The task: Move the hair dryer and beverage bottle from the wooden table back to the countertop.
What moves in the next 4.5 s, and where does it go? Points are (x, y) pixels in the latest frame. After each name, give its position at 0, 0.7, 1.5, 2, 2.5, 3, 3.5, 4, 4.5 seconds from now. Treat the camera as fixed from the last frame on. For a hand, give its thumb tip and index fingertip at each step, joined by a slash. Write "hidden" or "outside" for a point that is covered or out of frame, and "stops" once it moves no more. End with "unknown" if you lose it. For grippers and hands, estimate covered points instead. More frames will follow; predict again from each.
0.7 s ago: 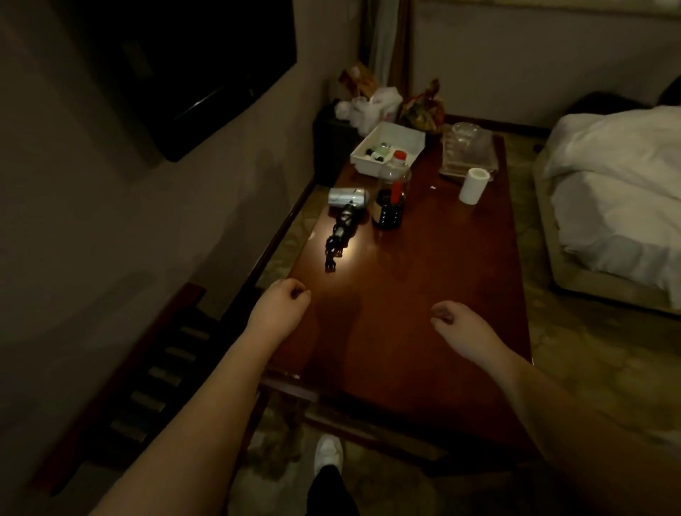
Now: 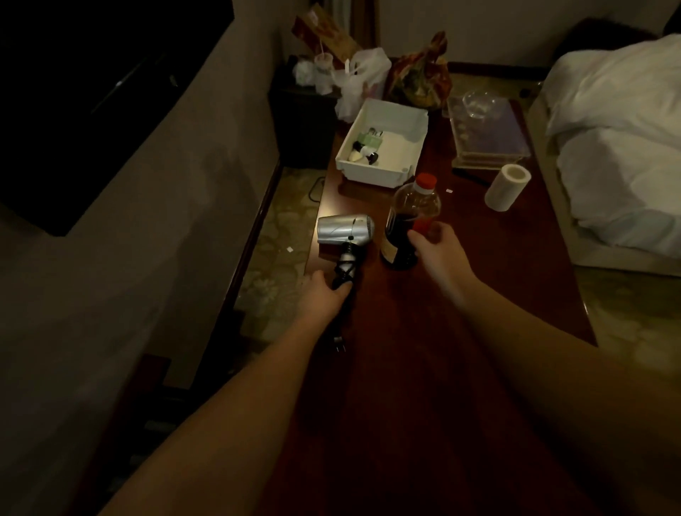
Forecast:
silver hair dryer with black cord: (346, 249) (343, 264) outside hidden hidden hidden hidden hidden hidden
red-capped bottle of dark liquid: (410, 225) (406, 251) outside hidden hidden hidden hidden hidden hidden
left hand: (350, 279)/(327, 275) (355, 287)/(347, 294) (335, 505)/(335, 502) outside unknown
right hand: (413, 229)/(425, 222) (420, 263)/(421, 255) (471, 412)/(448, 407) outside unknown

